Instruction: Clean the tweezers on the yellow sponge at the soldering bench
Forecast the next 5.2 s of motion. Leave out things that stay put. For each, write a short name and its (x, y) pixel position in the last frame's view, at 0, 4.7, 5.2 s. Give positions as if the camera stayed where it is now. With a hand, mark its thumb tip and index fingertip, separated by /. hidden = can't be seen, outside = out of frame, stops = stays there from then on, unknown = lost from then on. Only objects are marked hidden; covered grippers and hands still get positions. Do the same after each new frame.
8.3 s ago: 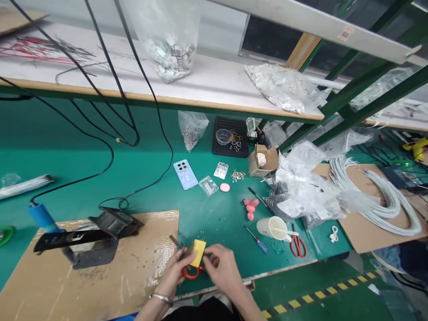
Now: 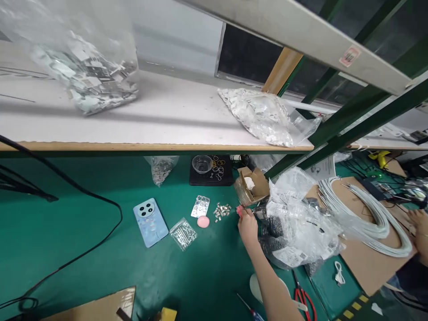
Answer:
yellow sponge: (167, 315) (172, 314) (165, 298)

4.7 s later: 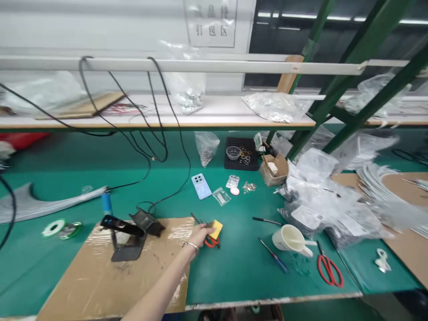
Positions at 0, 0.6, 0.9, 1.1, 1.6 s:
yellow sponge: (215, 229) (211, 220) (233, 250) (231, 246) (230, 245)
bunch of pink round pads: hidden hidden hidden (254, 238) (251, 199)
left hand: (214, 227)/(213, 230) (213, 222)/(210, 221) (231, 252)/(228, 250) (225, 243)/(223, 243) (217, 236)/(217, 238)

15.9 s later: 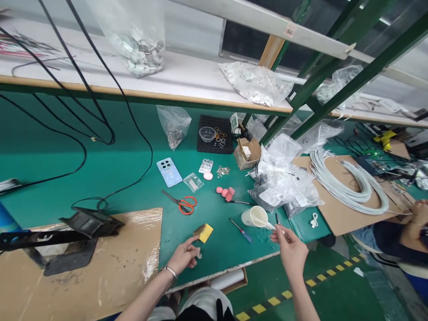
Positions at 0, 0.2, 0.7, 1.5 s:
white plastic spoon: (265, 224) (264, 222) (267, 222) (225, 239)
left hand: (198, 247)/(199, 238) (194, 246)/(196, 241) (200, 248)/(200, 241) (184, 269)/(180, 265)
right hand: (277, 225)/(276, 226) (275, 225)/(274, 226) (281, 225)/(281, 226) (246, 240)/(243, 241)

